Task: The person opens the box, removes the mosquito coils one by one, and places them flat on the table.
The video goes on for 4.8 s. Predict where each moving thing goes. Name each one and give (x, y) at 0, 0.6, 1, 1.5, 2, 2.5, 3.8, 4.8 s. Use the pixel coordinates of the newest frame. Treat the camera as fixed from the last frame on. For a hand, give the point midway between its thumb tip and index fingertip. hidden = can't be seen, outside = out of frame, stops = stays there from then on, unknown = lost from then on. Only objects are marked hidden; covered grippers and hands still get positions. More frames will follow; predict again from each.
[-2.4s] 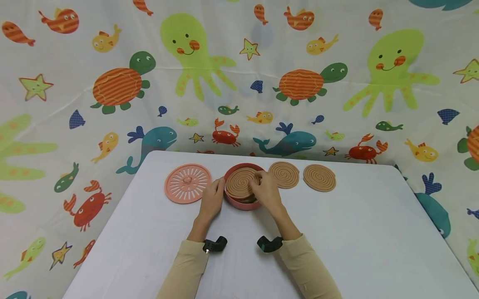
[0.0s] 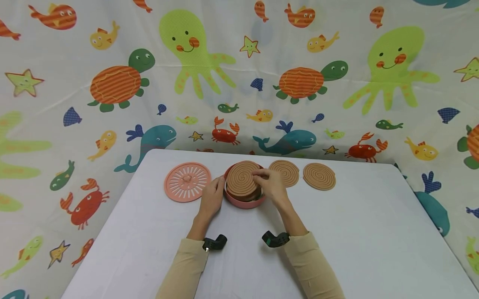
tan spiral mosquito coil: (244, 179) (247, 176) (249, 174) (255, 173) (258, 170) (265, 168) (288, 163) (303, 162)
right hand: (249, 176) (252, 173) (256, 171) (262, 171) (265, 169) (272, 166) (295, 161) (312, 162)

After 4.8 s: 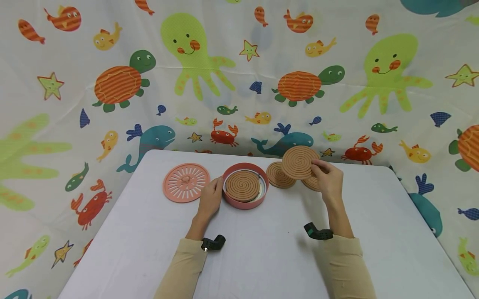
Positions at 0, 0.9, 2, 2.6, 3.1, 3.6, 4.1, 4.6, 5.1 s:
tan spiral mosquito coil: (300, 163) (317, 166) (337, 168) (346, 171) (353, 173) (356, 175) (355, 177) stops
right hand: (309, 163) (326, 167) (347, 171) (355, 173) (361, 175) (363, 178) (364, 180) stops

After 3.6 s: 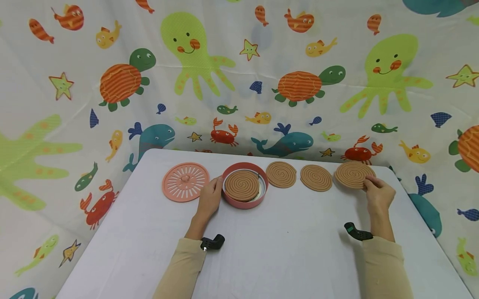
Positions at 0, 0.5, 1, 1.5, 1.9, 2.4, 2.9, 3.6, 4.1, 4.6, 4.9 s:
right hand: (363, 178) (363, 180) (363, 182) (363, 183) (365, 185) (367, 186) (369, 184) (369, 178) (365, 173) (361, 170) (358, 168)

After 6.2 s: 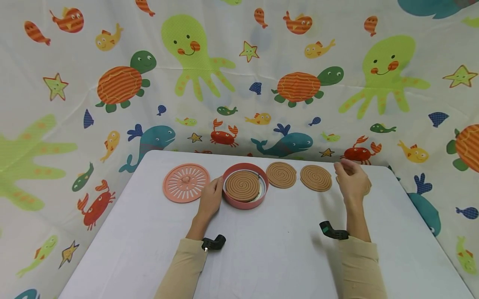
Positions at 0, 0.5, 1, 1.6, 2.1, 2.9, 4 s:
right hand: (338, 160) (329, 158) (320, 158) (307, 157) (294, 160) (274, 166) (257, 173)

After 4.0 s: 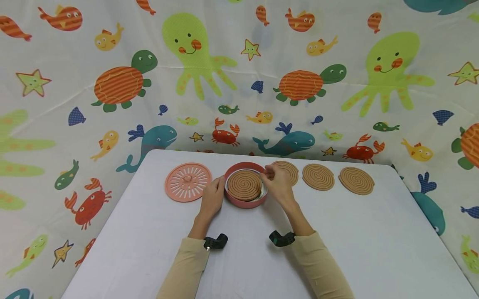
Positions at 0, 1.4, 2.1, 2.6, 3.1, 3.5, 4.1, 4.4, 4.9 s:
right hand: (258, 172) (249, 184) (248, 184) (248, 181) (248, 176) stops

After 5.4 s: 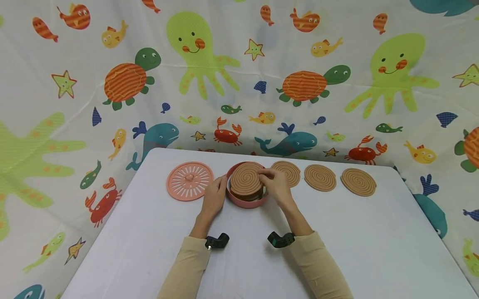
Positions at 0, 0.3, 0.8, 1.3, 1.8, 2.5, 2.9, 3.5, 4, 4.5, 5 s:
tan spiral mosquito coil: (247, 179) (250, 178) (258, 176) (265, 176) (276, 179) (292, 183) (295, 188) (295, 197) (293, 201) stops
right hand: (254, 174) (258, 173) (267, 172) (274, 173) (285, 176) (302, 181) (306, 187) (305, 196) (303, 201) (302, 204) (302, 205)

